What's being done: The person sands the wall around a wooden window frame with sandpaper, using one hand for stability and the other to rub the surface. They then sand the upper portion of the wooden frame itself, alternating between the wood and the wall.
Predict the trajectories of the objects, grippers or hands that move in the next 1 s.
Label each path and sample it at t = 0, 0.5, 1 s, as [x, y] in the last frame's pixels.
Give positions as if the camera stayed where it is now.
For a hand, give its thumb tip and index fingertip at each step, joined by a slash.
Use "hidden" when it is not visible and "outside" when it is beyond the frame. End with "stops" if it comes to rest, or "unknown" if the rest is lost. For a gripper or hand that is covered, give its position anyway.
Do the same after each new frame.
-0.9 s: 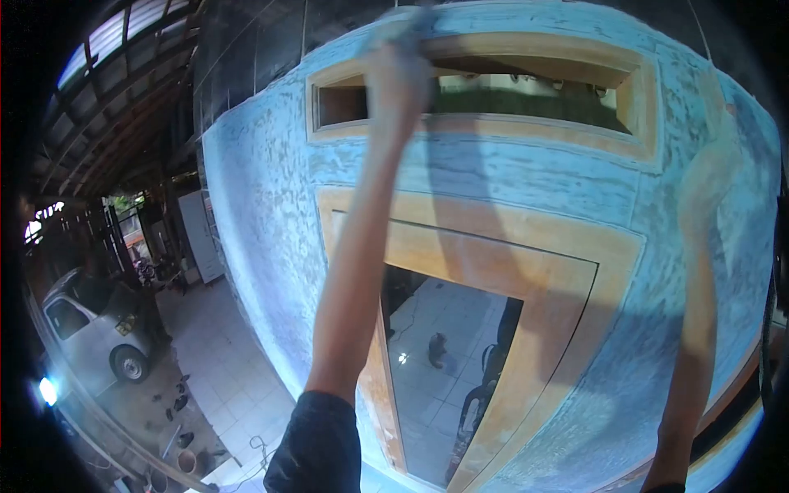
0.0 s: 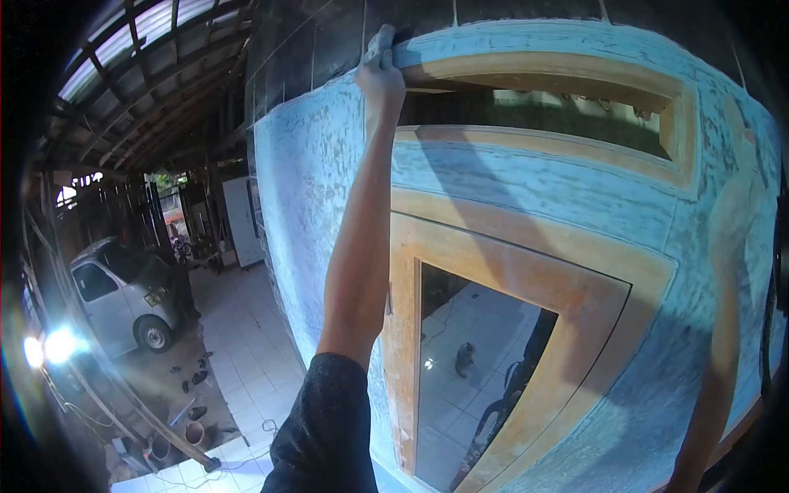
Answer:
gray-blue piece of sandpaper: [380, 44] [427, 42] [474, 42]
left hand: [388, 57]/[394, 37] [436, 56]/[434, 42] [485, 56]/[492, 38]
right hand: [717, 160]/[723, 131] [721, 158]/[727, 131] [741, 163]/[746, 137]

